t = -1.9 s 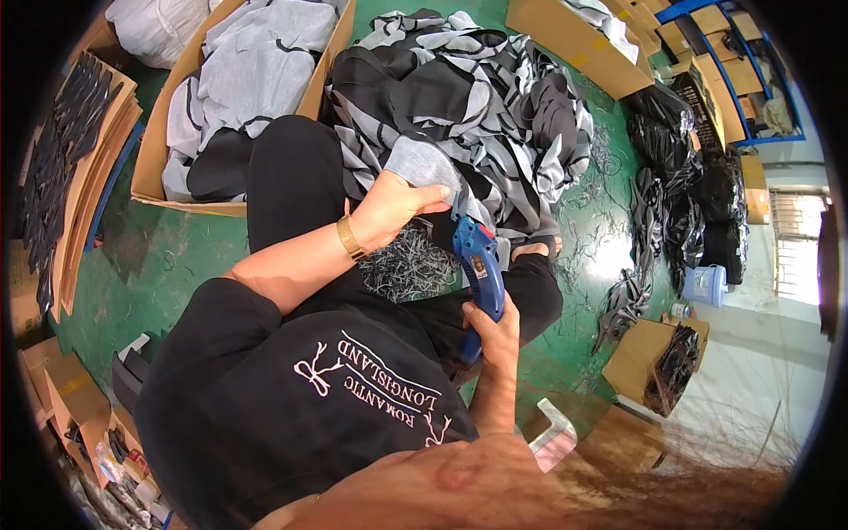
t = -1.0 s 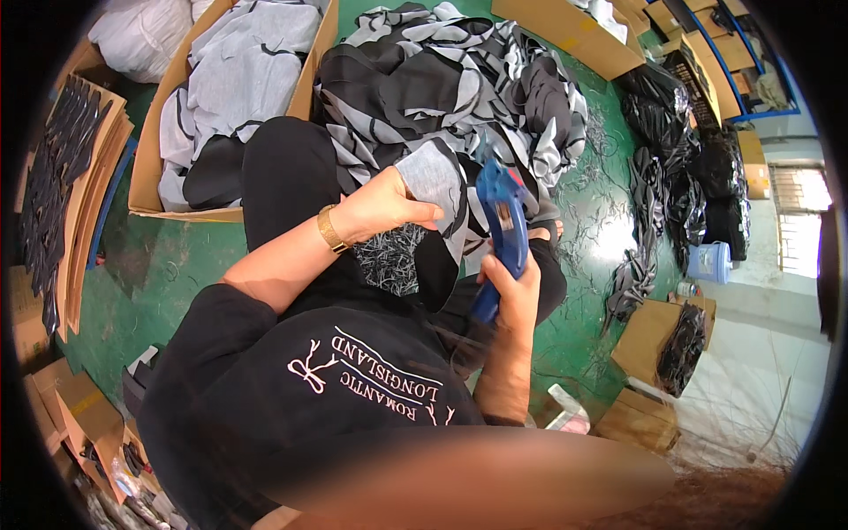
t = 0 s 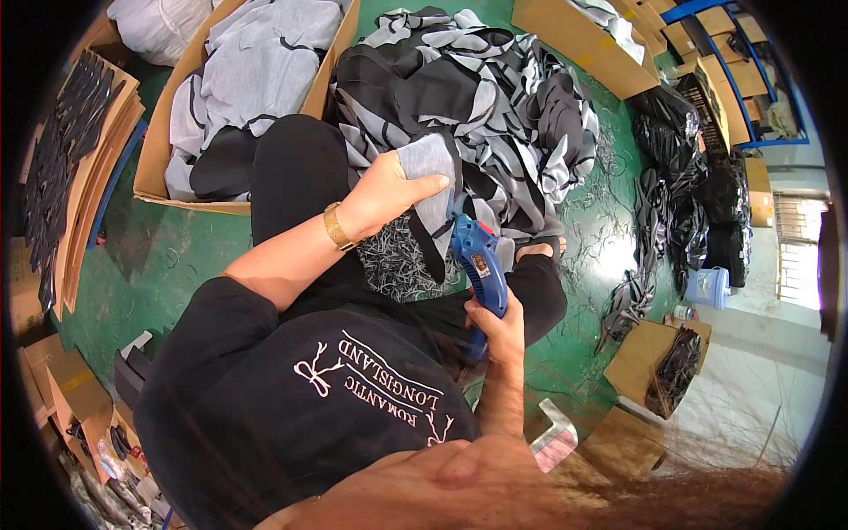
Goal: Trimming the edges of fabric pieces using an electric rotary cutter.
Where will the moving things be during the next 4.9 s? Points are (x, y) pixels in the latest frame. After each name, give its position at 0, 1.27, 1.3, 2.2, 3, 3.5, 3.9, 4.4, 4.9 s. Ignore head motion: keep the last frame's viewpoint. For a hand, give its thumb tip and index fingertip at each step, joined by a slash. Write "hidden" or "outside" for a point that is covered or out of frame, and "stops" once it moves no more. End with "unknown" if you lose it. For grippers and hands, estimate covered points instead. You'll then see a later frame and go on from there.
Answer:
blue electric fabric cutter: (484, 274) (498, 218) (503, 221) (489, 291) (493, 284) (494, 280) (498, 282) (491, 289) (502, 235)
gray and black fabric piece: (432, 185) (443, 241) (443, 241) (443, 226) (446, 206) (445, 209) (442, 218) (433, 229) (448, 251)
left hand: (445, 180)/(450, 171) (468, 216)/(479, 208) (469, 213)/(479, 205) (468, 207)/(480, 195) (457, 188)/(465, 182) (456, 201)/(462, 189) (452, 219)/(454, 207) (421, 241)/(437, 239) (458, 262)/(470, 253)
right hand: (470, 306)/(475, 289) (473, 248)/(484, 232) (481, 253)/(486, 238) (479, 326)/(470, 308) (478, 314)/(486, 298) (477, 312)/(485, 295) (482, 315)/(488, 298) (480, 323)/(481, 304) (476, 269)/(490, 251)

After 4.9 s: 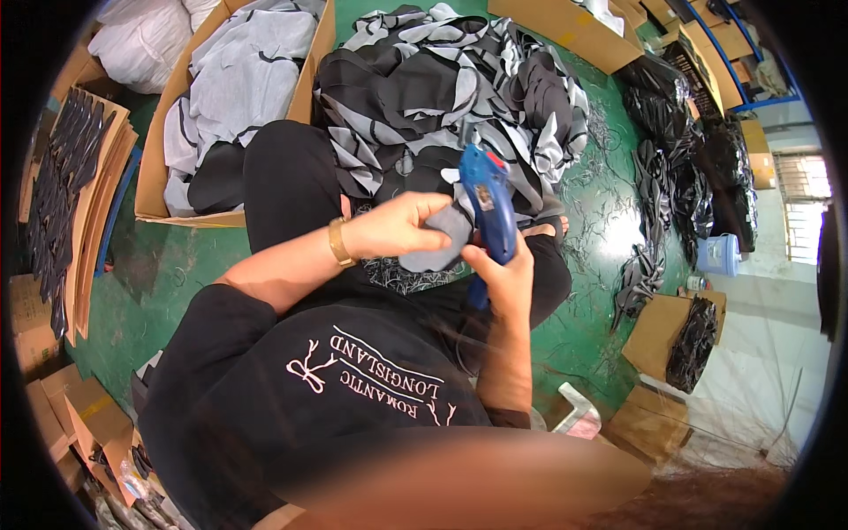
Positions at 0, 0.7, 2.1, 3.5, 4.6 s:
blue electric fabric cutter: (492, 212) (494, 221) (509, 266) (505, 269) (504, 244)
gray and black fabric piece: (439, 233) (439, 203) (440, 174) (439, 195) (438, 194)
left hand: (449, 243)/(461, 233) (432, 164)/(458, 169) (449, 193)/(462, 174) (444, 187)/(453, 181) (445, 213)/(454, 201)
right hand: (469, 248)/(483, 230) (473, 260)/(487, 237) (496, 301)/(499, 279) (491, 300)/(491, 285) (487, 277)/(491, 260)

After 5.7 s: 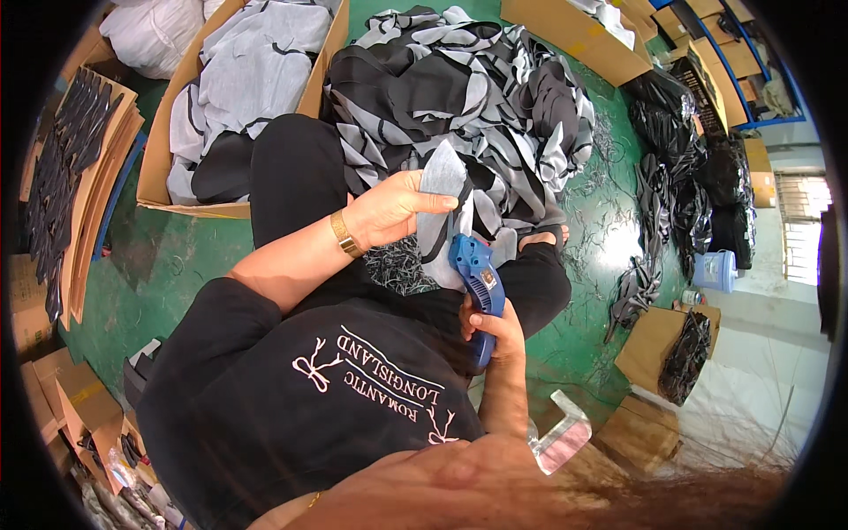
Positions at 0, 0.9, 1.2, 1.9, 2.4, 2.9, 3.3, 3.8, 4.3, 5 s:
blue electric fabric cutter: (482, 285) (482, 207) (505, 229) (480, 273) (482, 273) (480, 270) (483, 269) (518, 232) (546, 230) (550, 225)
gray and black fabric piece: (443, 212) (442, 227) (439, 217) (429, 202) (422, 209) (413, 226) (408, 233) (415, 218) (258, 68) (252, 90)
left hand: (453, 201)/(463, 189) (458, 220)/(466, 216) (440, 203)/(444, 188) (436, 194)/(440, 178) (434, 206)/(440, 183) (431, 219)/(442, 195) (423, 230)/(441, 205) (408, 228)/(433, 210) (245, 72)/(231, 57) (376, 204)/(373, 199)
right hand: (474, 319)/(468, 305) (459, 240)/(478, 226) (484, 261)/(489, 246) (469, 306)/(473, 291) (470, 306)/(468, 293) (469, 306)/(465, 291) (472, 305)/(469, 290) (501, 264)/(495, 249) (531, 251)/(525, 237) (541, 238)/(532, 231)

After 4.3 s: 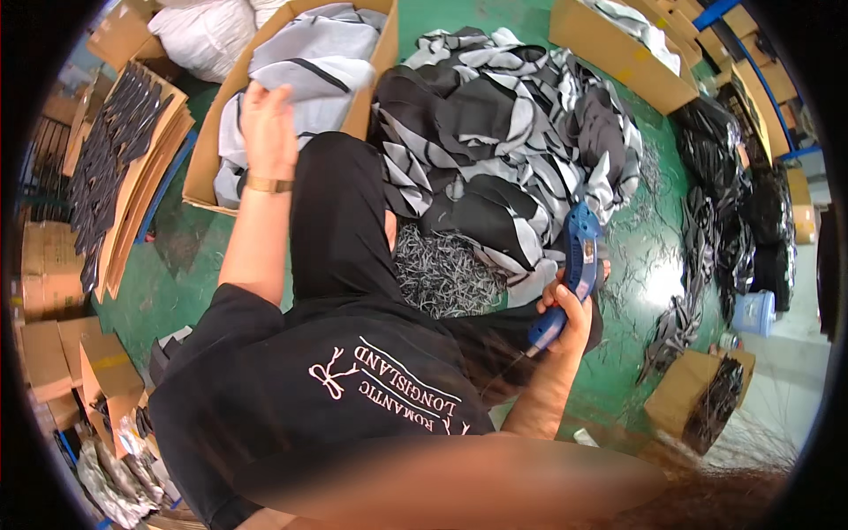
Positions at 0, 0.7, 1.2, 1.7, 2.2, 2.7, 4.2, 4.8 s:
blue electric fabric cutter: (579, 266) (586, 261) (580, 253) (554, 244) (531, 244) (543, 275) (538, 280) (543, 270)
gray and black fabric piece: (307, 82) (302, 106) stops
gray and black fabric piece: (444, 209) (439, 217) (444, 202) (515, 227) (488, 230) (462, 198) (471, 210) (465, 204)
left hand: (288, 88)/(276, 73) (419, 226)/(417, 220) (425, 188)/(422, 189) (509, 219)/(519, 220) (492, 217)/(512, 220) (482, 208)/(489, 198) (479, 236)/(491, 216) (482, 209)/(488, 193)
right hand: (562, 287)/(558, 272) (575, 275)/(568, 266) (572, 269)/(561, 263) (528, 270)/(543, 254) (500, 276)/(521, 264) (520, 309)/(530, 293) (512, 309)/(521, 292) (513, 301)/(524, 287)

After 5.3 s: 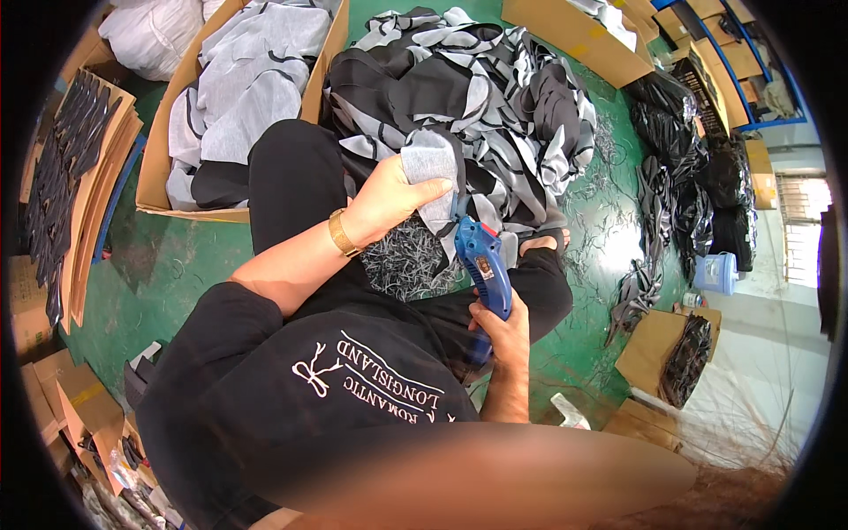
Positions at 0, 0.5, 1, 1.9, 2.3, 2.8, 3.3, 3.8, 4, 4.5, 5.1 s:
blue electric fabric cutter: (488, 273) (491, 271) (509, 245) (492, 282) (489, 277) (510, 272) (489, 288) (516, 256) (524, 263) (495, 273) (499, 276)
gray and black fabric piece: (433, 180) (439, 186) (444, 213) (433, 216) (438, 227) (446, 213) (439, 226) (445, 224) (445, 209) (440, 209) (438, 212)
left hand: (448, 186)/(453, 169) (449, 197)/(455, 181) (452, 227)/(463, 203) (458, 188)/(470, 178) (463, 205)/(478, 189) (463, 193)/(475, 186) (465, 206)/(474, 183) (465, 206)/(477, 192) (456, 183)/(467, 186) (455, 191)/(460, 187) (445, 212)/(449, 202)
right hand: (474, 308)/(479, 290) (476, 307)/(481, 288) (490, 279)/(493, 261) (485, 312)/(479, 298) (480, 310)/(473, 297) (499, 306)/(491, 292) (481, 321)/(474, 305) (500, 286)/(495, 273) (504, 293)/(504, 279) (478, 307)/(485, 289) (488, 310)/(489, 293)

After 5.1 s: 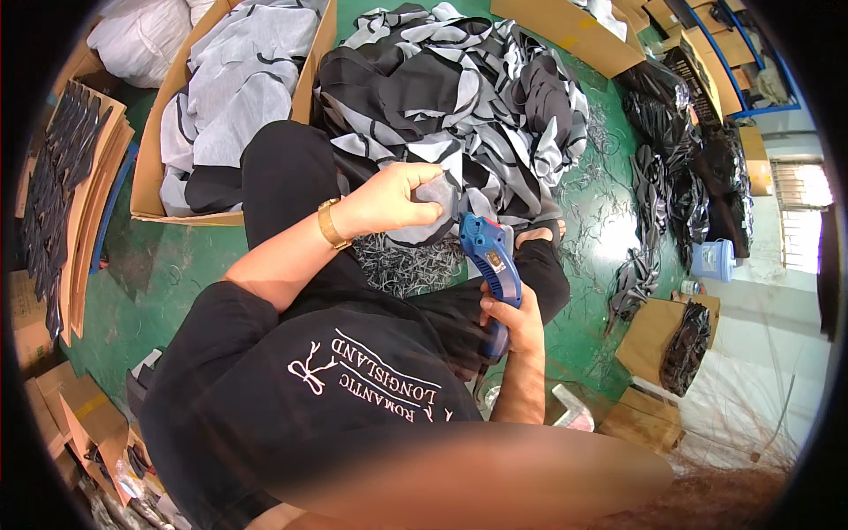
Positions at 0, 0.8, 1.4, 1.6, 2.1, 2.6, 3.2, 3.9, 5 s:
blue electric fabric cutter: (496, 269) (488, 202) (508, 245) (487, 263) (493, 260) (502, 255) (496, 268) (503, 268) (518, 257)
gray and black fabric piece: (432, 208) (445, 232) (414, 167) (413, 161) (424, 169) (433, 174) (432, 165) (436, 175) (446, 215)
left hand: (439, 207)/(442, 197) (455, 236)/(452, 237) (435, 164)/(444, 163) (441, 172)/(446, 160) (450, 187)/(455, 171) (448, 195)/(460, 185) (458, 183)/(460, 164) (455, 203)/(461, 182) (454, 197)/(463, 191)
right hand: (485, 304)/(486, 287) (465, 242)/(479, 227) (488, 276)/(492, 262) (474, 295)/(477, 280) (477, 294)/(480, 279) (489, 290)/(491, 273) (480, 300)/(486, 282) (489, 304)/(494, 285) (503, 290)/(497, 280)

